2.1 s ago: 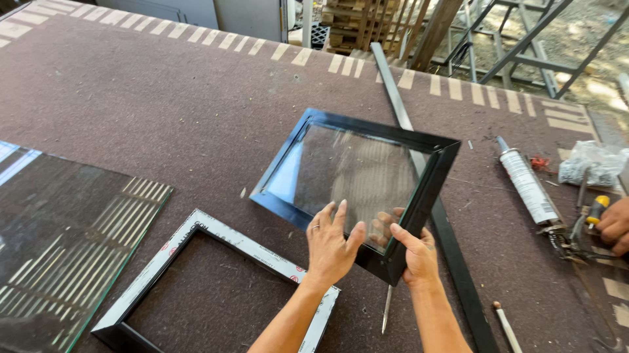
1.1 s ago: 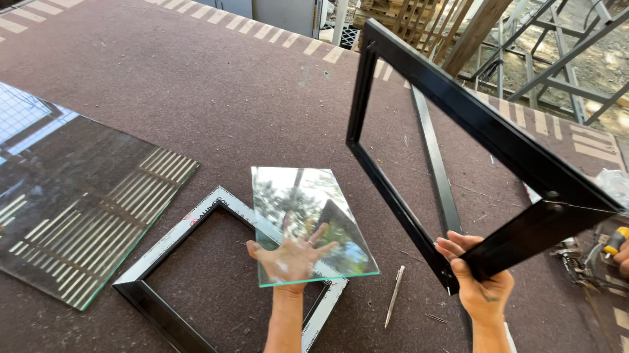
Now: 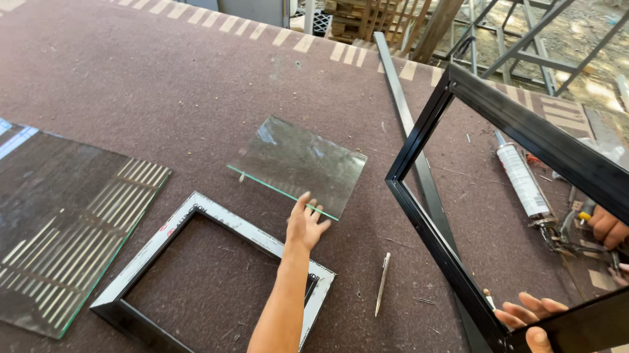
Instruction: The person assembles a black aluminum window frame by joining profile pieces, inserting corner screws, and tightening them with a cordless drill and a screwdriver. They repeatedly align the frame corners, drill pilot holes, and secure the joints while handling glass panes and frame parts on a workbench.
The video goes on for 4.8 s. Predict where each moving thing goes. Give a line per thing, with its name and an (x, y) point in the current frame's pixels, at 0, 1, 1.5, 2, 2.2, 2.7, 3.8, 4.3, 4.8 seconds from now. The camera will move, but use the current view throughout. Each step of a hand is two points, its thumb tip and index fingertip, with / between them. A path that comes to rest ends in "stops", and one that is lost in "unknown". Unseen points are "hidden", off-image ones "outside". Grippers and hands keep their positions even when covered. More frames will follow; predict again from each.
black aluminum window frame: (521, 216) (498, 260) (435, 277) (419, 282) (373, 252) (305, 316) (500, 260) (495, 308) (479, 306)
left hand: (307, 182)/(310, 183) (518, 334)/(525, 307) (449, 314)/(476, 296) outside/(436, 343) outside outside (530, 153)/(505, 191) (495, 134)/(510, 167) (501, 139)/(510, 174)
right hand: (531, 310)/(540, 287) outside/(515, 324) outside outside outside outside outside outside outside

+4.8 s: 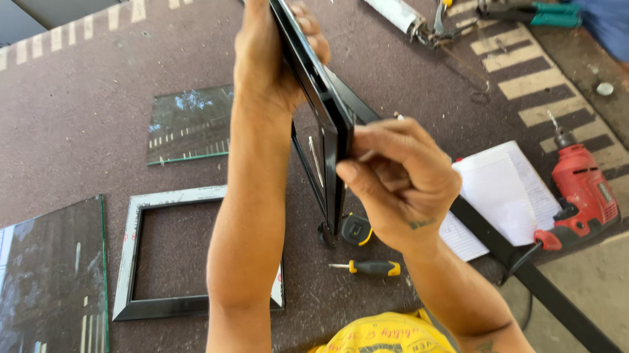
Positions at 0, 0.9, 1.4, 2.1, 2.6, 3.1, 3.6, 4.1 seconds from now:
black aluminum window frame: (314, 113) (304, 84) (303, 93) (315, 97) (303, 109) (297, 112) (338, 114) (262, 172)
small black plastic piece: hidden hidden hidden (435, 159) (424, 179) (405, 192) (431, 195) (445, 205)
left hand: outside (323, 68)/(332, 75) (317, 54)/(326, 63) (330, 80)/(342, 80) (303, 106)/(322, 99) (291, 107)/(313, 97) (383, 155)/(377, 124) (330, 236)/(319, 208)
right hand: (346, 166)/(361, 142) (373, 205)/(367, 173) (373, 198)/(366, 184) (474, 163)/(465, 162) (457, 180)/(449, 179) (429, 191)/(424, 192) (457, 199)/(446, 205) (463, 213)/(458, 220)

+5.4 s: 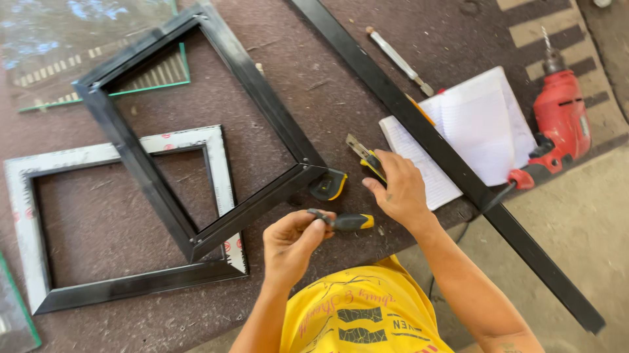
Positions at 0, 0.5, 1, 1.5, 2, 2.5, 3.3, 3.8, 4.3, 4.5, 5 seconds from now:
small black plastic piece: (319, 216) (337, 203) (346, 213) (346, 211) (343, 211) (345, 217) (347, 217) stops
yellow and black utility knife: (371, 162) (400, 235) (386, 246) (386, 247) (384, 252) (385, 253) (382, 252) (389, 254) (386, 250) stops
left hand: (317, 224)/(322, 218) (341, 212)/(342, 202) (348, 223)/(346, 216) stops
right hand: (369, 181)/(379, 156) (391, 233)/(384, 198) (379, 236)/(369, 214) (378, 237)/(366, 215) (371, 238)/(369, 230) (374, 240)/(365, 210) (368, 237)/(361, 221) (378, 239)/(371, 229) (374, 237)/(370, 223) (376, 237)/(370, 223) (367, 235)/(364, 228)

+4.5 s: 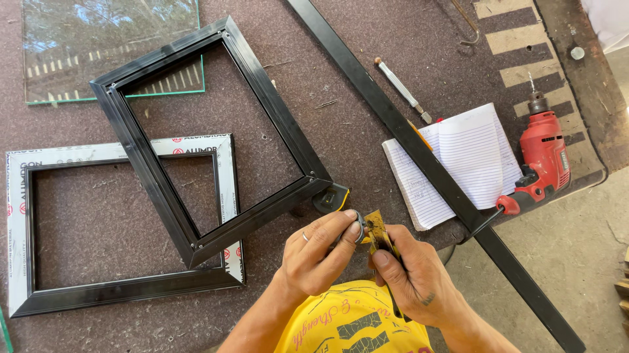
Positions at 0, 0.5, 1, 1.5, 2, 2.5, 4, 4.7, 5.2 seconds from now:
small black plastic piece: (359, 227) (357, 230) (356, 235) (357, 227) (358, 225) (360, 226) (349, 221) (354, 220) (348, 218)
yellow and black utility knife: (387, 265) (382, 265) (400, 259) (389, 274) (389, 272) (388, 272) (397, 255) (389, 250) (404, 257)
left hand: (354, 236)/(354, 224) (351, 233)/(352, 224) (352, 236)/(350, 227) (355, 237)/(352, 234) (356, 236)/(353, 234) (356, 236)/(355, 236) (342, 226)/(346, 223) stops
right hand: (377, 251)/(371, 238) (368, 249)/(365, 242) (393, 252)/(378, 239) (377, 258)/(367, 253) (377, 258)/(372, 252) (374, 257)/(372, 247) (388, 252)/(381, 229) (375, 246)/(368, 229) (393, 243)/(377, 240)

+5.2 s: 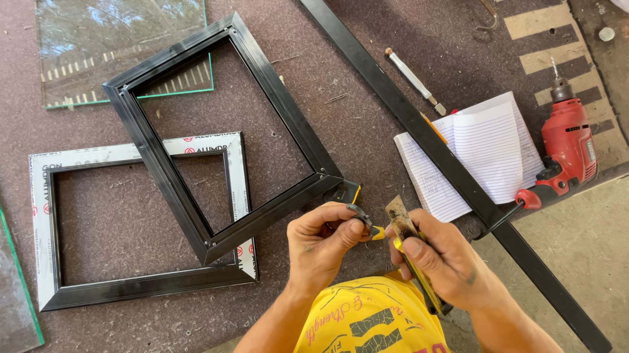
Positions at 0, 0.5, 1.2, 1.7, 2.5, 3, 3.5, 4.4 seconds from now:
black aluminum window frame: (223, 137) (223, 137) (223, 137) (223, 137) (220, 139) (189, 93) (192, 114) (326, 20)
yellow and black utility knife: (418, 255) (397, 259) (399, 262) (393, 256) (415, 170) (422, 191) stops
black and yellow tape measure: (344, 193) (344, 193) (344, 193) (344, 193) (344, 193) (344, 193) (344, 193) (326, 198)
left hand: (358, 225)/(357, 215) (361, 228)/(356, 219) (358, 226)/(351, 220) (358, 226)/(353, 222) (294, 133)/(277, 120) (232, 78)/(229, 82) (113, 115)/(154, 98) (332, 210)/(325, 170)
right hand: (406, 240)/(390, 237) (383, 245)/(380, 236) (385, 244)/(381, 243) (379, 242)/(378, 241) (399, 188)/(417, 159) (424, 202)/(435, 187) (439, 227)/(440, 216) (355, 128)/(357, 92)

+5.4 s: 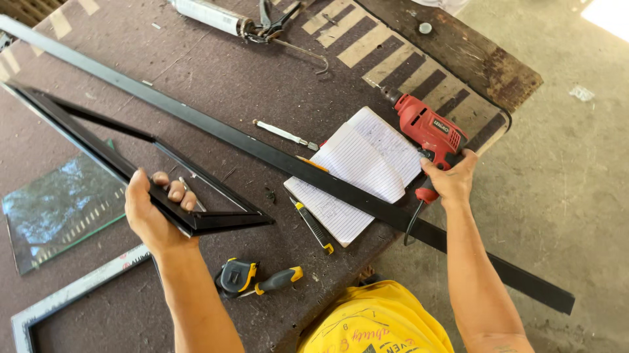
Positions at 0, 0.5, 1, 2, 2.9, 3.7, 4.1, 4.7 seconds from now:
black aluminum window frame: (143, 162) (167, 168) (174, 177) (146, 191) (147, 179) (142, 182) stops
red electric drill: (432, 135) (431, 140) (407, 307) (355, 313) (358, 296) (345, 312) (351, 313) (352, 292)
left hand: (134, 176)/(147, 180) (135, 161)/(146, 165) (142, 179)/(155, 182) (125, 202)/(144, 205) (141, 183)/(147, 189) (132, 187)/(147, 193) (135, 187)/(146, 192) (131, 192)/(151, 197)
right hand: (419, 147)/(471, 131) (438, 149)/(423, 146) (425, 333)/(422, 287) outside/(386, 296) (397, 324)/(400, 269) outside/(384, 291) outside/(393, 287) (391, 335)/(385, 268)

